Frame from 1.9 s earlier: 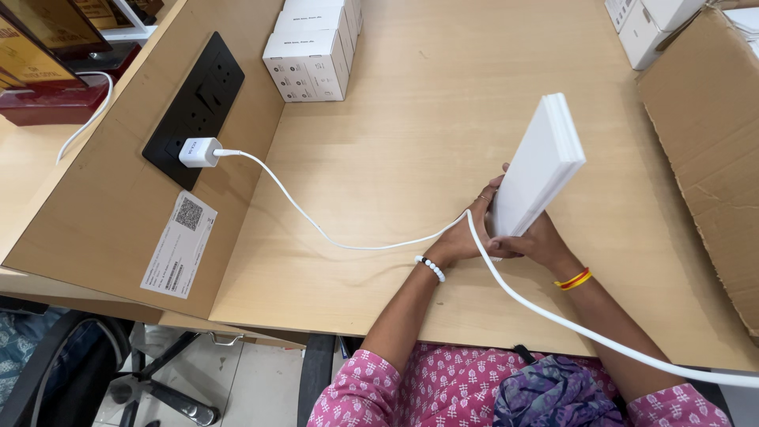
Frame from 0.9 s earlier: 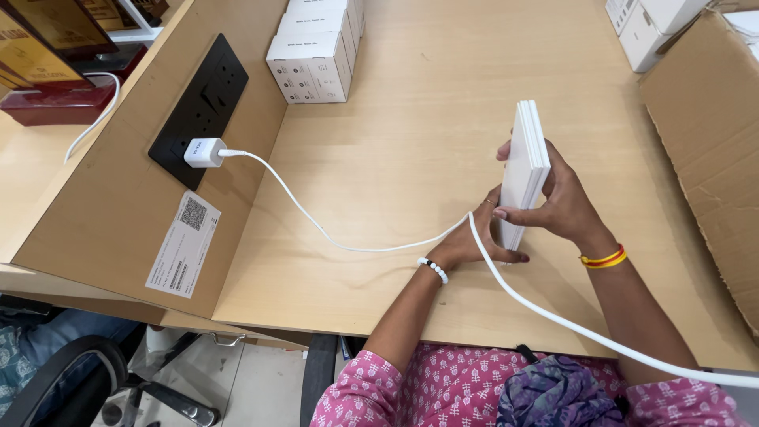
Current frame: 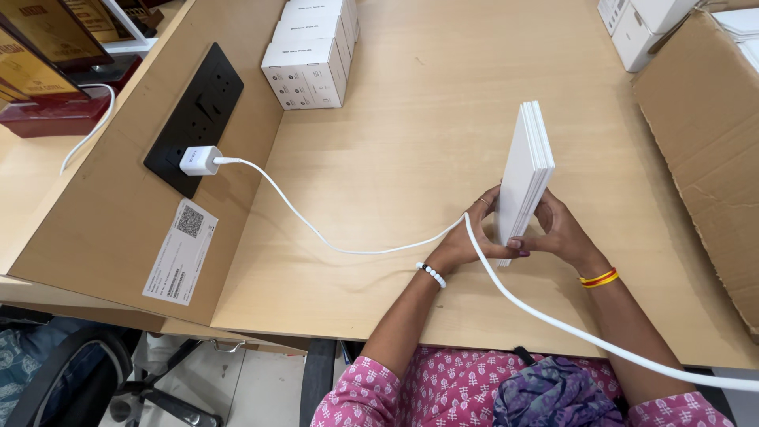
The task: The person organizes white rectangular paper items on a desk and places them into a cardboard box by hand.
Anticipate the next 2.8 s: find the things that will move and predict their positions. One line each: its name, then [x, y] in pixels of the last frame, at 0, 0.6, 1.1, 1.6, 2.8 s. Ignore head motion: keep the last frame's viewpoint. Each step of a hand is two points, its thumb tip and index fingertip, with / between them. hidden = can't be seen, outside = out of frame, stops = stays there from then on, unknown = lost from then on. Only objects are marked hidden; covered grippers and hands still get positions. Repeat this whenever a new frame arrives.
stack of flat white paper cards: [524, 176] [528, 177] [531, 175] [534, 176] [541, 180]
right hand: [512, 245]/[514, 187] [515, 247]/[515, 191] [518, 246]/[515, 195] [519, 245]/[517, 195] [536, 237]/[531, 195]

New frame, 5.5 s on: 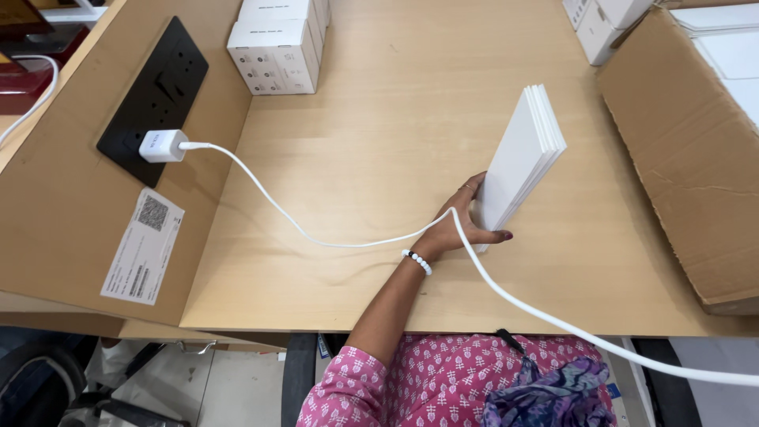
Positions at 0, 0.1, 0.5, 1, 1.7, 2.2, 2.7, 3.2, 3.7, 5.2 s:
stack of flat white paper cards: [522, 160] [521, 159] [520, 163] [505, 156] [520, 152] [523, 157] [512, 161] [503, 161] [496, 163] [514, 163]
stack of flat white paper cards: hidden hidden hidden hidden hidden hidden [545, 154] [552, 155] [526, 162] [548, 159]

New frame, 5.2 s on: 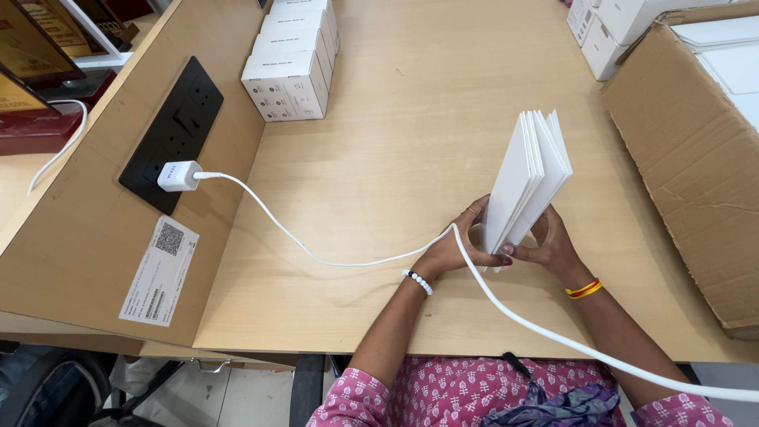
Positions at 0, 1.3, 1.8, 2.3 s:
stack of flat white paper cards: [512, 180] [503, 182] [502, 180] [489, 179]
stack of flat white paper cards: [547, 176] [685, 152] outside outside
right hand: [505, 251]/[517, 196] [594, 189]/[636, 132] unknown

